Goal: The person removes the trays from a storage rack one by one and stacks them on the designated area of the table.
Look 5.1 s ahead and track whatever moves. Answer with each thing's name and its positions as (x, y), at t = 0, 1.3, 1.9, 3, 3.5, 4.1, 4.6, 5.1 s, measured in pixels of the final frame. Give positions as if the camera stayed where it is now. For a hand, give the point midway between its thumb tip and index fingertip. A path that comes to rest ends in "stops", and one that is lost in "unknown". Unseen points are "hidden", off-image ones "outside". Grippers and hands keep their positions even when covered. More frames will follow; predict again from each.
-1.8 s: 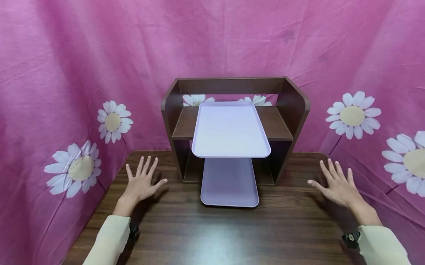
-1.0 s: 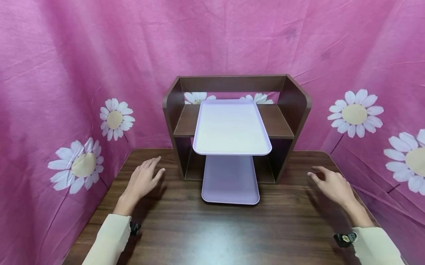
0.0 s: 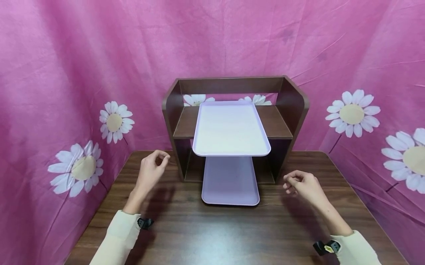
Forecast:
left hand: (170, 157) (172, 137) (177, 132) stops
right hand: (291, 180) (254, 202) (243, 210) (242, 204) (250, 199) (255, 196) (256, 195) (260, 194)

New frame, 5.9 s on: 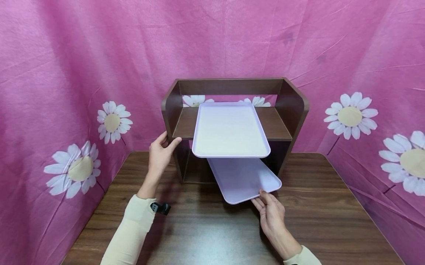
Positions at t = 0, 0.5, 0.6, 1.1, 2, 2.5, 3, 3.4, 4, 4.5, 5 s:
lavender plastic tray: (237, 170) (235, 171) (235, 172) (235, 175) (238, 178) (240, 180) (239, 183) (239, 186) (237, 190) (236, 195) (234, 203)
right hand: (265, 193) (268, 190) (268, 190) (271, 188) (282, 188) (286, 186) (289, 187) (289, 187) (290, 190) (287, 194) (282, 199)

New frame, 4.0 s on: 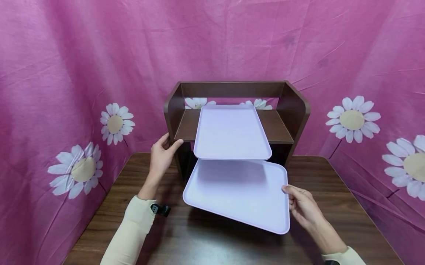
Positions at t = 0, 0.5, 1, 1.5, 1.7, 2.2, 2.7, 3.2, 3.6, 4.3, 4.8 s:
lavender plastic tray: (238, 192) (237, 198) (235, 206) (234, 213) (234, 216) (234, 219) stops
right hand: (291, 193) (288, 196) (283, 201) (280, 208) (280, 211) (279, 213) (277, 214) (275, 212) (276, 214) stops

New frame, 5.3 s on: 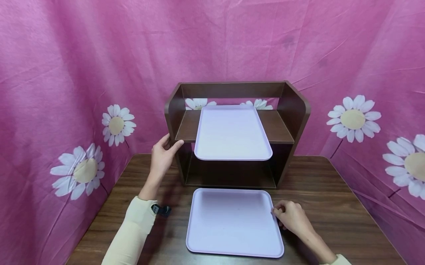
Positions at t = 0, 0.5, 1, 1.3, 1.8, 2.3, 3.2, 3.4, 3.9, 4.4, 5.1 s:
lavender plastic tray: (232, 131) (232, 131) (232, 131) (232, 131) (232, 131) (232, 131) (239, 133) (241, 134) (243, 132) (246, 133) (243, 135)
right hand: (279, 214) (274, 206) (266, 191) (260, 179) (249, 166) (245, 152) (253, 152) (257, 151) (265, 152) (273, 155) (281, 154)

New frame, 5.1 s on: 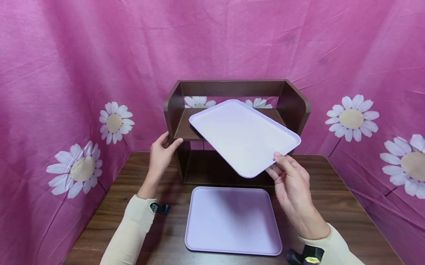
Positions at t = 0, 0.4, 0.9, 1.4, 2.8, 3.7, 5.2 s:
lavender plastic tray: (243, 134) (243, 135) (239, 139) (238, 146) (245, 170) (244, 187) (238, 203)
right hand: (281, 153) (287, 155) (295, 154) (300, 153) (308, 169) (303, 183) (290, 202)

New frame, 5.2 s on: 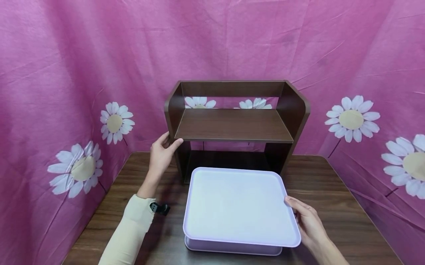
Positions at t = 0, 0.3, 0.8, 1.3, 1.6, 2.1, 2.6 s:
lavender plastic tray: (240, 204) (239, 207) (237, 212) (234, 216) stops
right hand: (292, 202) (289, 205) (284, 209) (280, 212) stops

